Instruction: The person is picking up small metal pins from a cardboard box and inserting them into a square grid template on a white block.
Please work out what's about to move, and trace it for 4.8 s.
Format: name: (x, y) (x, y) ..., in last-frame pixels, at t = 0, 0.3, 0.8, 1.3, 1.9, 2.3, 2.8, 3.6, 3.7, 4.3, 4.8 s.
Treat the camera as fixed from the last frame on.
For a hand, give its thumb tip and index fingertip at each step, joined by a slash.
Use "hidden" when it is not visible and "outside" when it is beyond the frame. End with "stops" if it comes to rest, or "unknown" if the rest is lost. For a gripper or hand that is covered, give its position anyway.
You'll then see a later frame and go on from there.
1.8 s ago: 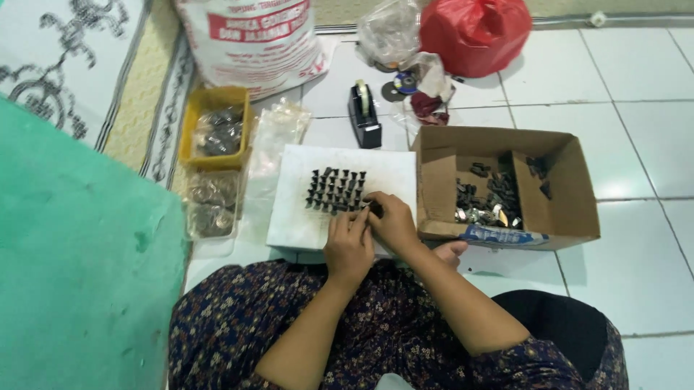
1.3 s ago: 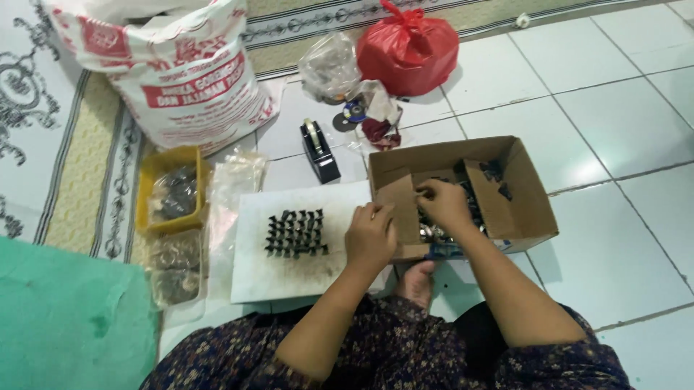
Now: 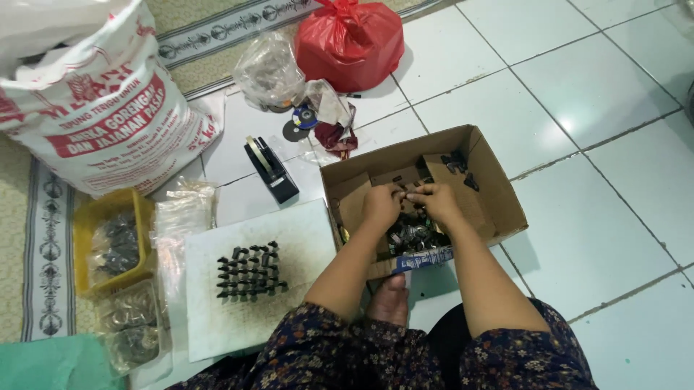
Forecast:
small dark metal pin: (409, 193) (399, 206) (400, 229) (372, 256) (331, 321) (329, 329) (321, 325) (288, 259) (284, 261) (282, 267) (282, 267)
left hand: (395, 198)/(398, 194) (391, 216)/(391, 211) (393, 232)/(392, 231) (368, 254)/(369, 249) (329, 324)/(326, 311) (324, 329)/(324, 319) (317, 323)/(317, 314) (269, 285)/(271, 270) (275, 283)/(274, 267) (341, 257)/(342, 247) (410, 220)/(406, 186)
right hand: (411, 200)/(416, 193) (403, 207)/(406, 204) (405, 218)/(402, 215) (378, 251)/(376, 247) (342, 317)/(338, 305) (337, 325)/(336, 313) (329, 320)/(331, 309) (299, 259)/(294, 253) (296, 263)/(290, 256) (419, 190)/(416, 181) (417, 195)/(414, 189)

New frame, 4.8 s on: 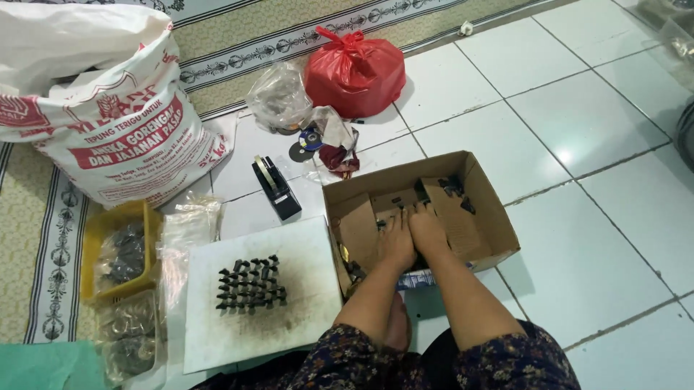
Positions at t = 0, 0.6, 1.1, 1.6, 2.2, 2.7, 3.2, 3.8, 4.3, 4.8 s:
small dark metal pin: hidden (410, 218) (401, 225) (378, 262) (366, 273) (359, 271) (343, 263) (342, 282) (333, 301) (335, 313)
left hand: (407, 245)/(404, 211) (408, 230)/(408, 212) (395, 236)/(394, 238) (365, 280)/(363, 279) (352, 285)/(353, 287) (355, 280)/(352, 277) (346, 270)/(342, 265) (341, 291)/(339, 284) (326, 304)/(326, 296) (326, 318)/(325, 310)
right hand: (415, 220)/(412, 214) (415, 223)/(414, 219) (404, 230)/(414, 221) (382, 256)/(384, 254) (372, 267)/(377, 260) (366, 269)/(368, 257) (382, 262)/(379, 251) (355, 273)/(357, 265) (341, 303)/(341, 299) (338, 314)/(339, 304)

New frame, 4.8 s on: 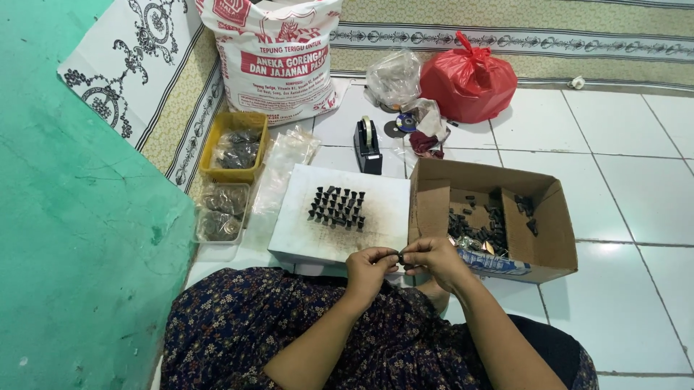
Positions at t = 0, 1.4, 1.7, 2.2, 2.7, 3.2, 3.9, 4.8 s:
small dark metal pin: (400, 258) (371, 208) hidden hidden hidden hidden hidden hidden
small dark metal pin: hidden hidden hidden hidden hidden (477, 218) (474, 225) (461, 235)
left hand: (394, 257)/(393, 252) (356, 215)/(363, 205) (378, 215)/(387, 210) (476, 217)/(476, 217) (468, 222)/(475, 214) (474, 218)/(474, 209) (464, 223)/(468, 223) (451, 236)/(446, 231)
right hand: (403, 260)/(403, 254) (376, 215)/(374, 205) (402, 213)/(399, 201) (488, 226)/(487, 214) (490, 221)/(491, 220) (483, 222)/(482, 217) (474, 229)/(472, 231) (467, 228)/(465, 224)

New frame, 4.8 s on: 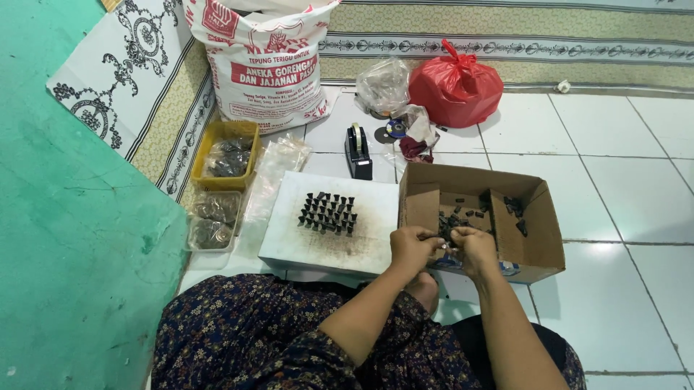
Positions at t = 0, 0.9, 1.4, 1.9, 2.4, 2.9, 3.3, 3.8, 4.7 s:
small dark metal pin: (448, 241) (387, 260) (386, 269) (387, 269) (379, 229) (370, 209) hidden hidden hidden
left hand: (437, 242)/(432, 237) (380, 262)/(381, 258) (380, 269)/(379, 265) (382, 270)/(380, 267) (357, 232)/(358, 228) (357, 214)/(366, 205) (396, 201)/(403, 190) (466, 221)/(472, 212) (459, 221)/(460, 221)
right hand: (453, 233)/(452, 230) (393, 260)/(391, 258) (388, 271)/(389, 266) (387, 270)/(389, 267) (383, 235)/(385, 228) (373, 212)/(371, 207) (412, 207)/(409, 199) (481, 208)/(484, 204) (468, 219)/(471, 216)

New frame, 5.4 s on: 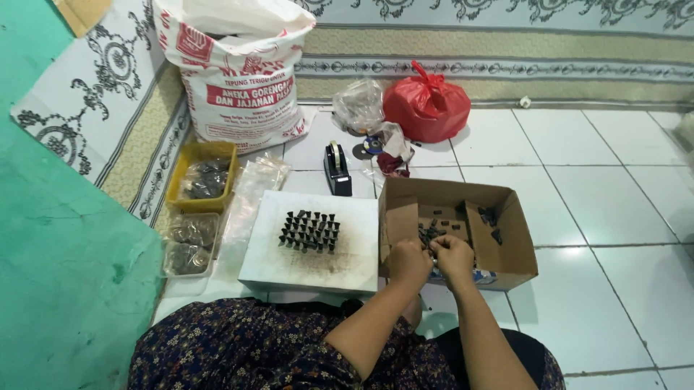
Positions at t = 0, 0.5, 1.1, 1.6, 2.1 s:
small dark metal pin: (430, 248) (427, 251) (393, 252) (374, 268) (370, 277)
left hand: (423, 253)/(418, 254) (422, 253)/(419, 250) (387, 255)/(388, 252) (368, 271)/(367, 268) (364, 276)/(361, 272)
right hand: (434, 244)/(433, 245) (430, 245)/(429, 246) (399, 249)/(398, 247) (381, 273)/(379, 266) (371, 278)/(372, 272)

